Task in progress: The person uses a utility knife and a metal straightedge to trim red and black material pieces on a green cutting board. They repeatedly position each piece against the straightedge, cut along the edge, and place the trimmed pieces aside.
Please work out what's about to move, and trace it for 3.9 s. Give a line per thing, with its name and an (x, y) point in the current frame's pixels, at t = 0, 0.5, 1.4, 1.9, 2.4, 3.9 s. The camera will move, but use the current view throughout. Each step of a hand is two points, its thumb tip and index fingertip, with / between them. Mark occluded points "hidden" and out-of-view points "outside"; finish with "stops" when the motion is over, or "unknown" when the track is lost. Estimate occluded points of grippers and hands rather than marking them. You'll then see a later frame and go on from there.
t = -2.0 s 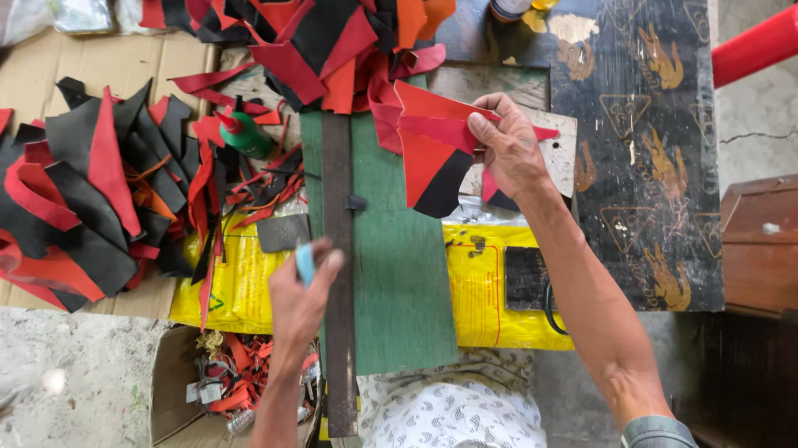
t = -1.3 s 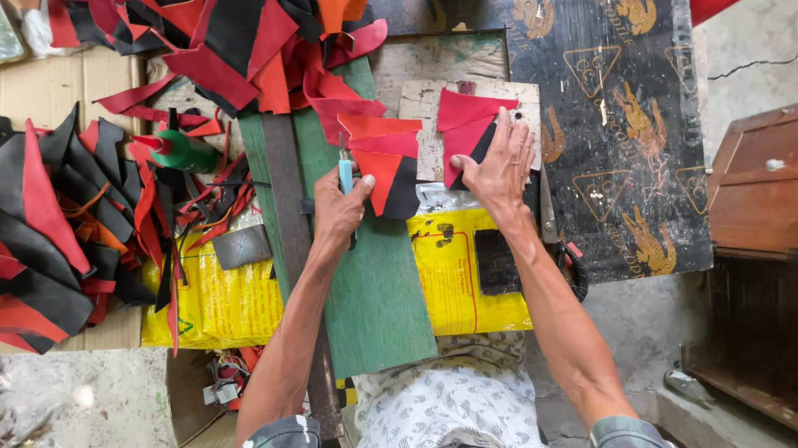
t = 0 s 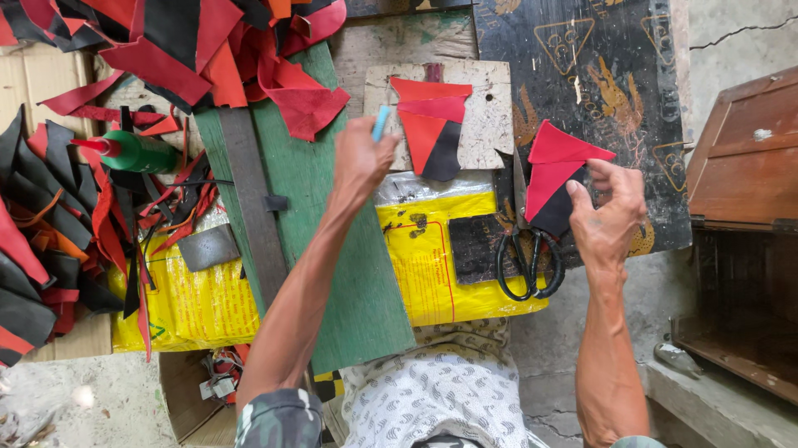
light blue utility knife: (380, 123) (284, 205) (217, 201) outside (203, 401) (220, 443)
long dark metal straightedge: (264, 249) (269, 275) (266, 276) (256, 280) (256, 280) (244, 292)
orange, red and black patchwork leather piece: (431, 124) (421, 132) (414, 130) (417, 128) (412, 130) (261, 213)
small black leather scrap: (276, 203) (272, 196) (265, 184) (83, 247) hidden hidden
left hand: (397, 130)/(385, 145) (284, 214)/(280, 195) (241, 197)/(243, 198) (18, 271)/(23, 269) (236, 383)/(223, 379) (231, 426)/(252, 412)
right hand: (571, 186)/(593, 161) (429, 150)/(457, 112) (403, 149)/(443, 104) (405, 148)/(445, 105) (415, 131)/(432, 114) (242, 240)/(257, 221)

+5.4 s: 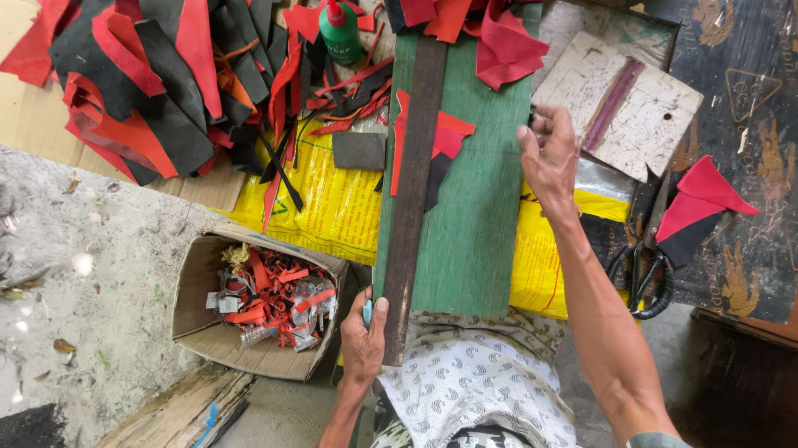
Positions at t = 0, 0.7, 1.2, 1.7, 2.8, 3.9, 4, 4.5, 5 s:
light blue utility knife: (368, 310) (377, 296) (371, 296) (371, 299) (369, 301) (385, 308) stops
long dark metal straightedge: (411, 199) (417, 193) (417, 192) (415, 195) (413, 196) (428, 200) stops
orange, red and black patchwork leather piece: (440, 143) (440, 143) (440, 143) (440, 143) (444, 141) (459, 143) (460, 142) (467, 139) (464, 137)
left hand: (383, 301)/(388, 289) (399, 285)/(400, 272) (392, 286)/(386, 265) (392, 286)/(384, 262) (388, 289)/(377, 270) (405, 295)/(379, 274) (407, 294)/(380, 275) (414, 291)/(386, 267) (410, 292)/(380, 270)
right hand: (524, 123)/(539, 105) (541, 10)/(538, 21) (552, 21)/(549, 22) (570, 53)/(569, 47) (452, 138)/(442, 93) (477, 126)/(480, 112) (478, 127)/(482, 113) (527, 156)/(547, 125) (479, 146)/(500, 112)

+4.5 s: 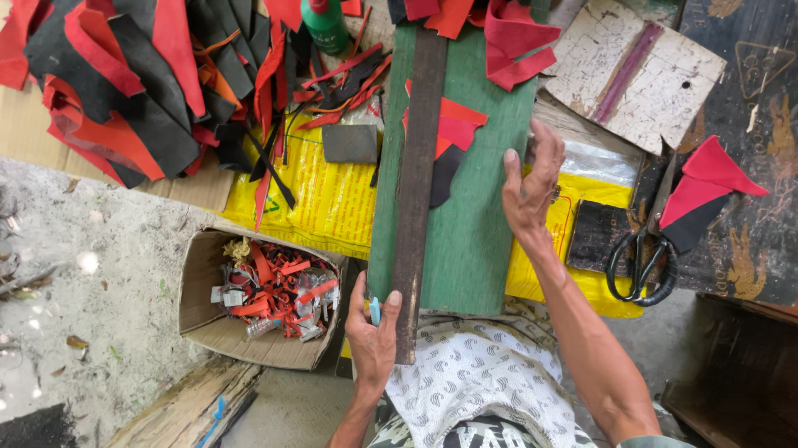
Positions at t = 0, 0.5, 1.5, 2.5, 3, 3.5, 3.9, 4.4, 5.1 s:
light blue utility knife: (374, 310) (371, 312) (360, 300) (359, 294) (362, 293) (365, 295) (366, 294) (367, 290) (367, 286)
long dark metal straightedge: (416, 197) (414, 196) (407, 192) (406, 190) (406, 191) (408, 189) (408, 187) (408, 185) (405, 182)
orange, red and black patchwork leather piece: (448, 136) (445, 133) (440, 126) (440, 129) (441, 121) stops
left hand: (396, 295)/(370, 270) (393, 295)/(365, 272) (381, 285)/(383, 278) (378, 281)/(382, 282) (378, 277)/(383, 279) (379, 282)/(386, 287) (382, 280)/(380, 291) (387, 278)/(376, 287) (386, 274)/(376, 288)
right hand: (511, 151)/(530, 119) (460, 142)/(481, 107) (454, 110)/(468, 101) (458, 117)/(448, 89) (454, 110)/(446, 85) (456, 107)/(448, 82) (454, 106)/(444, 81) (445, 118)/(426, 91) (431, 132)/(415, 96)

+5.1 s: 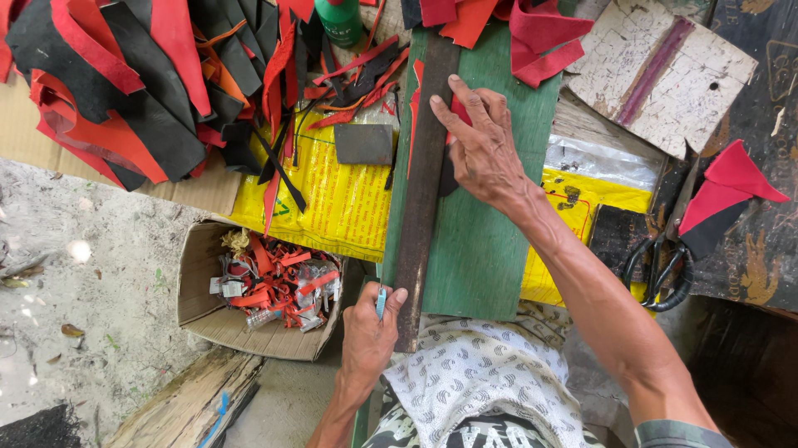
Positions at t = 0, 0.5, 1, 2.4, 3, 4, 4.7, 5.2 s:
light blue utility knife: (382, 301) (326, 235) (430, 78) (437, 67) (431, 113) (417, 193) (440, 59) (438, 61)
long dark metal straightedge: (421, 192) (423, 187) (433, 173) stops
left hand: (402, 290)/(390, 303) (344, 235)/(333, 218) (432, 87)/(433, 75) (437, 65)/(433, 77) (431, 117)/(429, 111) (415, 202)/(416, 189) (440, 59)/(442, 77) (437, 62)/(438, 68)
right hand: (452, 142)/(436, 104) (421, 172)/(444, 80) (450, 158)/(452, 59) (447, 160)/(456, 59) (448, 162)/(457, 59) (441, 169)/(454, 68) (448, 153)/(458, 54) (449, 153)/(457, 53)

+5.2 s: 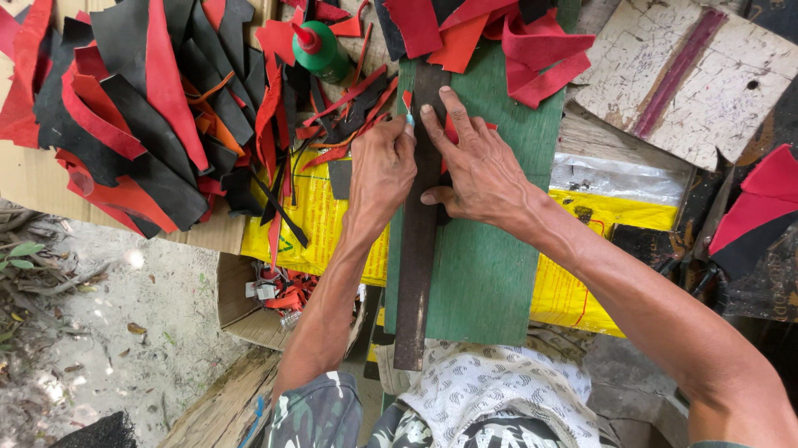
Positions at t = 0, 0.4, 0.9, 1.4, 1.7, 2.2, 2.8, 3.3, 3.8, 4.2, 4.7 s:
light blue utility knife: (409, 119) (410, 135) (405, 185) (399, 247) (392, 214) (415, 118) (415, 123) (415, 147) (413, 175) (409, 234) (405, 197)
left hand: (407, 123)/(410, 125) (409, 139)/(409, 138) (403, 191)/(405, 180) (393, 262)/(396, 241) (389, 230)/(392, 214) (413, 121)/(413, 110) (414, 126)/(414, 123) (412, 156)/(413, 152) (410, 182)/(413, 172) (405, 240)/(409, 223) (403, 211)/(407, 195)

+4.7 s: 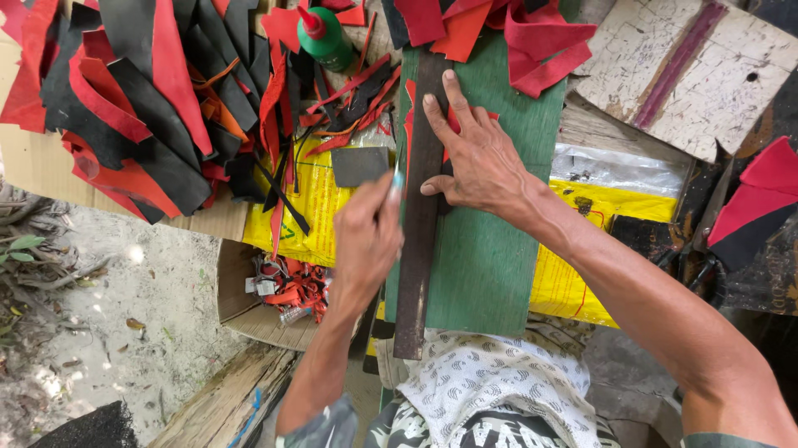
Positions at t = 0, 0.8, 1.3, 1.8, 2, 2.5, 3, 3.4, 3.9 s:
light blue utility knife: (398, 180) (413, 105) (414, 109) (414, 128) (413, 152) (406, 218) (405, 235) (419, 106) (421, 105)
left hand: (395, 194)/(400, 179) (411, 106)/(412, 114) (412, 110)/(412, 110) (408, 135)/(407, 144) (409, 157)/(411, 155) (402, 224)/(406, 202) (399, 242)/(404, 224) (417, 106)/(422, 100) (419, 104)/(418, 116)
right hand: (427, 196)/(430, 95) (433, 192)/(431, 92) (437, 190)/(431, 93) (438, 192)/(431, 96) (439, 187)/(432, 92) (437, 192)/(431, 98) stops

